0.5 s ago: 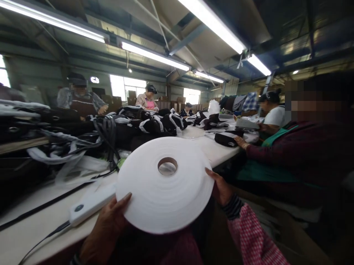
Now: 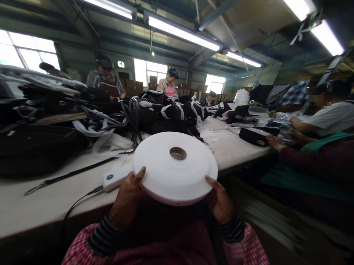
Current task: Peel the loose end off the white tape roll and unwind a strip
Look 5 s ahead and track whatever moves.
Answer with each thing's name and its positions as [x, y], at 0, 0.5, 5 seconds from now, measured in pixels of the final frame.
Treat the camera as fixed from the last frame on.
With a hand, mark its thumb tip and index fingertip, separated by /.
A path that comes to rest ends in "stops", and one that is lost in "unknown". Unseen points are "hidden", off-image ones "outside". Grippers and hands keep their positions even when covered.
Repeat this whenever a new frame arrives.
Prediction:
white tape roll: [176, 165] [197, 167] [190, 170]
left hand: [146, 167]/[148, 164] [166, 193]/[160, 194] [150, 183]/[144, 178]
right hand: [206, 176]/[203, 168] [207, 192]/[219, 182] [166, 207]/[158, 191]

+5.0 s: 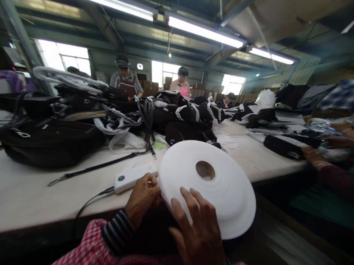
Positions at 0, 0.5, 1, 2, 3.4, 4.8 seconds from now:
white tape roll: [208, 184] [204, 180] [207, 159] hidden [172, 218] [179, 213]
left hand: [161, 193]/[155, 186] [162, 191]/[156, 191] [173, 174]/[178, 170] [187, 149]/[179, 159] [161, 195]/[157, 186] [173, 184]/[168, 188]
right hand: [177, 226]/[169, 205] [173, 199]/[162, 182] [194, 183]/[177, 163] [241, 184]/[187, 159] [165, 207]/[164, 199] [176, 188]/[182, 184]

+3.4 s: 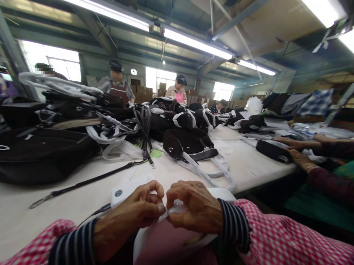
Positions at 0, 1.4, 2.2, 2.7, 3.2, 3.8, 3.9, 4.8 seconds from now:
white tape roll: [180, 236] [186, 229] [187, 232] [186, 239] [187, 237] [184, 243] [179, 247] [177, 254]
left hand: [168, 210]/[162, 200] [179, 198]/[173, 200] [186, 201]/[175, 201] [181, 218]/[181, 210] [195, 199]/[176, 202] [185, 241]/[169, 250] [178, 246]/[166, 261] [174, 262]/outside
right hand: [170, 222]/[169, 213] [181, 202]/[186, 196] [180, 206]/[184, 198] [190, 201]/[187, 200] [190, 199]/[188, 197] [182, 232]/[182, 203] [174, 243]/[177, 209] [181, 250]/[173, 220]

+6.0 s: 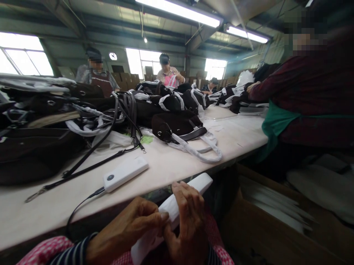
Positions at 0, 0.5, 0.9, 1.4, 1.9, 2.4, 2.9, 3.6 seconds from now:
white tape roll: [170, 213] [164, 213] [165, 211] [156, 216] [152, 200] [155, 186] [141, 194] [147, 194]
left hand: [170, 212]/[159, 239] [160, 222]/[151, 246] [133, 236]/[124, 263] [127, 195]/[128, 221] [152, 152]/[157, 163] [147, 148]/[152, 160] [144, 147]/[146, 164] [144, 157]/[148, 171]
right hand: [171, 213]/[172, 187] [158, 217]/[165, 187] [173, 199]/[174, 179] [169, 217]/[164, 197] [157, 191]/[155, 169] [151, 150]/[153, 153] [145, 165]/[142, 173] [150, 157]/[153, 161]

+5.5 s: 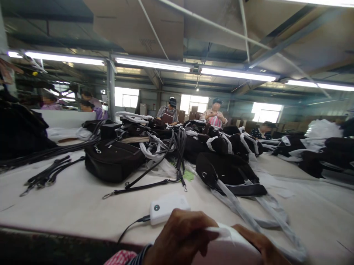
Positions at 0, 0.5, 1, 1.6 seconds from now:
white tape roll: [228, 249] [178, 189] [160, 189] [135, 190]
left hand: [216, 227]/[217, 243] [180, 185]/[182, 197] unknown

